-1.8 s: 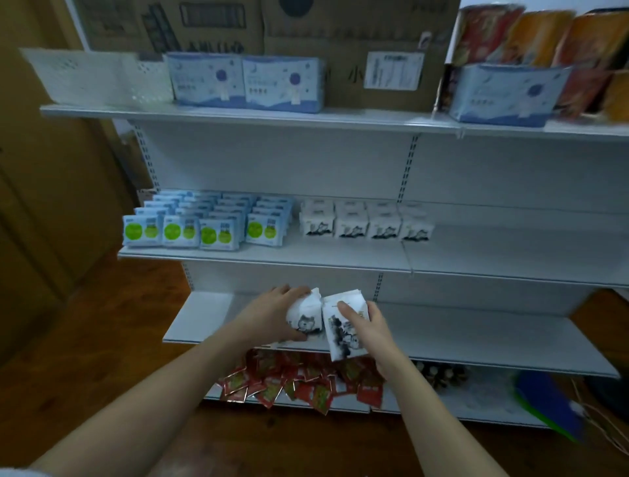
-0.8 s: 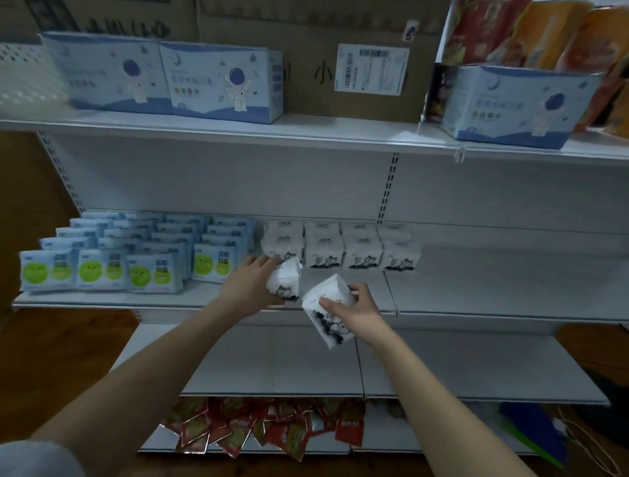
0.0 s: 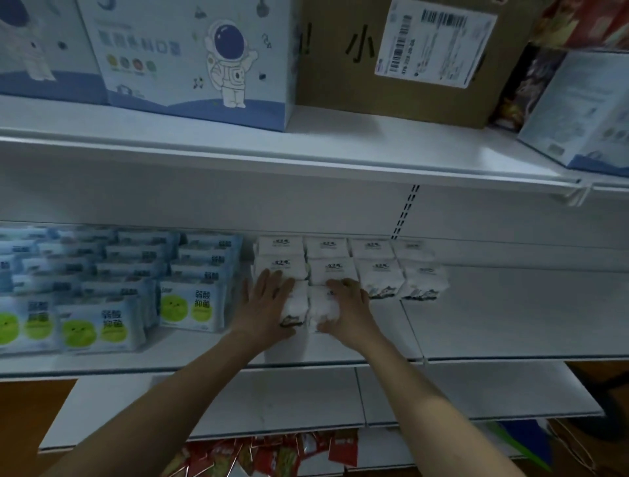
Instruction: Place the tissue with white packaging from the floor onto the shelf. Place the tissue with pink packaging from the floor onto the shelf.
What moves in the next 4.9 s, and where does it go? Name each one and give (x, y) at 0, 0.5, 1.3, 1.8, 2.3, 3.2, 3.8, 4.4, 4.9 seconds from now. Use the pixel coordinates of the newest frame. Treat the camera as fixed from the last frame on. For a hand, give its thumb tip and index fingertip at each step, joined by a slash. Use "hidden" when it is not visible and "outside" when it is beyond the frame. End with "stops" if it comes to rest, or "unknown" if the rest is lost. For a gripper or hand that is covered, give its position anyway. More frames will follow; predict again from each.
white tissue pack: (293, 304) (280, 304) stops
pink tissue pack: hidden hidden outside outside outside outside outside outside (556, 339)
left hand: (291, 336)/(289, 281) (448, 391)/(434, 359) (513, 453)/(501, 450) outside outside outside outside outside outside/(592, 322)
right hand: (314, 325)/(329, 282) (473, 390)/(472, 407) outside outside outside outside outside outside outside

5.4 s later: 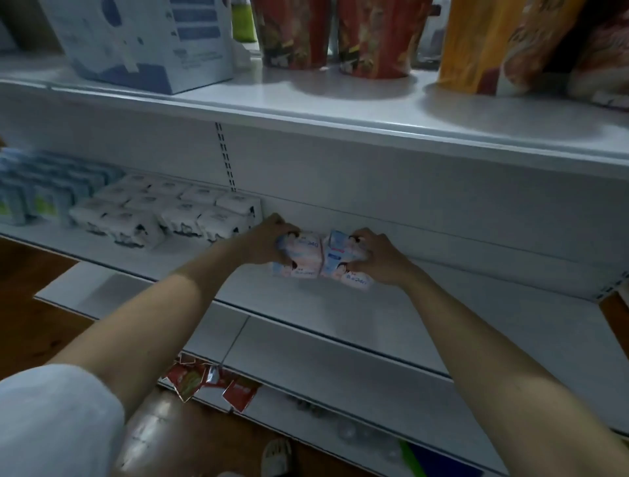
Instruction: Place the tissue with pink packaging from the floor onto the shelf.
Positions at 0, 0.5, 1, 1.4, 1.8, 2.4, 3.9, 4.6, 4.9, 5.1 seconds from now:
pink tissue pack: (299, 255) (302, 233) (302, 231) (296, 226) stops
pink tissue pack: (346, 259) (336, 238) (334, 236) stops
left hand: (293, 264)/(295, 229) (288, 234)/(297, 210) (292, 233)/(293, 206) (287, 235)/(282, 237) (212, 336)/(204, 339) outside outside unknown
right hand: (347, 270)/(352, 243) (339, 238)/(343, 225) (334, 220)/(343, 220) (326, 239)/(335, 255) (257, 319)/(275, 330) outside outside outside outside outside

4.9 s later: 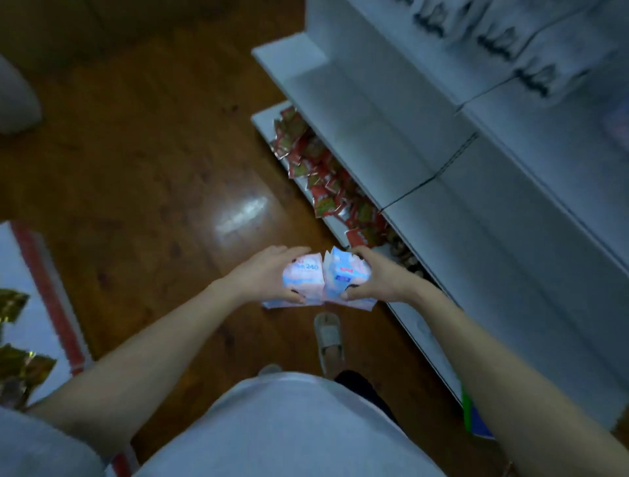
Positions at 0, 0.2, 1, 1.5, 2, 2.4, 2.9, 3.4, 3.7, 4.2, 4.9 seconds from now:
pink tissue pack: (303, 278) (334, 267) outside outside outside outside outside outside outside outside outside
pink tissue pack: (346, 275) (384, 275) outside outside outside outside outside (616, 138) (622, 135) (616, 127) (616, 127)
left hand: (308, 305)/(310, 255) (330, 292)/(347, 240) outside outside outside outside outside (620, 134)/outside (624, 139)/outside (605, 194)/(579, 178) (288, 260)/(285, 258)
right hand: (342, 300)/(345, 260) (376, 300)/(389, 257) outside outside outside outside outside outside outside outside (332, 238)/(346, 247)

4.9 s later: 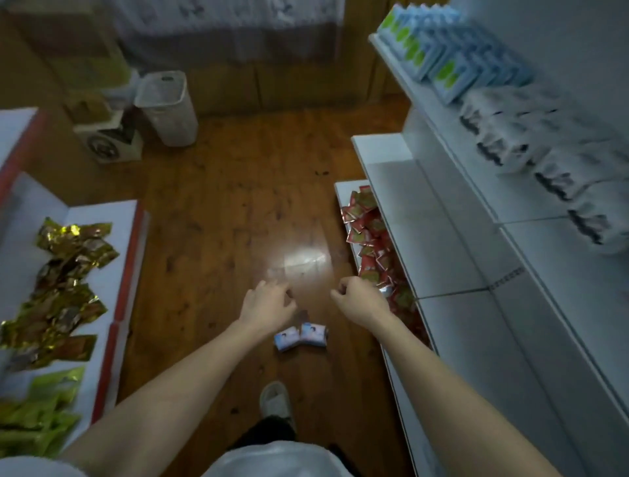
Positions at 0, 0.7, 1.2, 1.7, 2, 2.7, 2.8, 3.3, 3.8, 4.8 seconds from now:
pink tissue pack: (287, 338) (287, 338) (291, 334) (304, 288) (314, 261) (475, 289) (521, 321) outside outside outside
pink tissue pack: (313, 334) (313, 334) (308, 333) (336, 290) (353, 281) (538, 369) (590, 414) outside outside outside
left hand: (293, 297)/(292, 296) (278, 358)/(274, 346) (294, 341)/(284, 328) (294, 298)/(303, 276) (300, 275)/(316, 249) (440, 298)/(490, 281) (477, 326)/(526, 314) outside outside outside
right hand: (333, 292)/(341, 305) (307, 346)/(312, 335) (304, 339)/(313, 324) (327, 298)/(345, 283) (328, 287)/(369, 275) (504, 385)/(561, 395) (547, 429)/(626, 457) outside outside outside

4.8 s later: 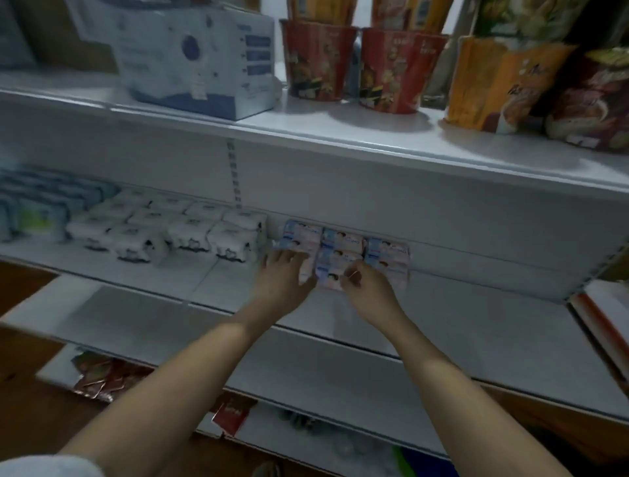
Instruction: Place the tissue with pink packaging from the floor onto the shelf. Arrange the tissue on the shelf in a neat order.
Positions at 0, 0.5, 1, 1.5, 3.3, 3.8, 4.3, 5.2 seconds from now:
left hand: (316, 273)/(306, 253) (18, 323)/(13, 334) outside outside unknown
right hand: (342, 277)/(346, 279) (45, 308)/(68, 324) outside outside outside outside outside outside

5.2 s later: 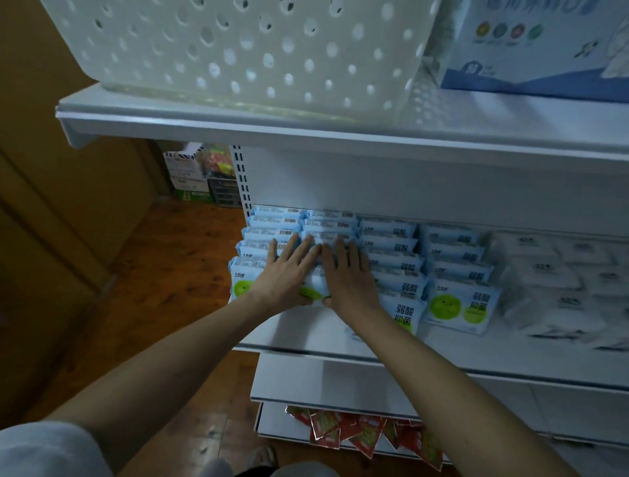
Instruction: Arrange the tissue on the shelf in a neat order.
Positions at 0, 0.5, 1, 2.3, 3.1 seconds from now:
blue tissue pack with green circles: (311, 286) (328, 288) stops
blue tissue pack with green circles: (393, 317) (383, 320) (383, 295) (374, 292) (374, 292)
left hand: (315, 298)/(316, 240) (374, 325)/(365, 253) (389, 312)/(387, 248) (331, 312)/(344, 243) (319, 304)/(325, 230)
right hand: (321, 297)/(328, 242) (381, 311)/(393, 247) (401, 340)/(401, 276) (365, 314)/(368, 249) (356, 303)/(366, 238)

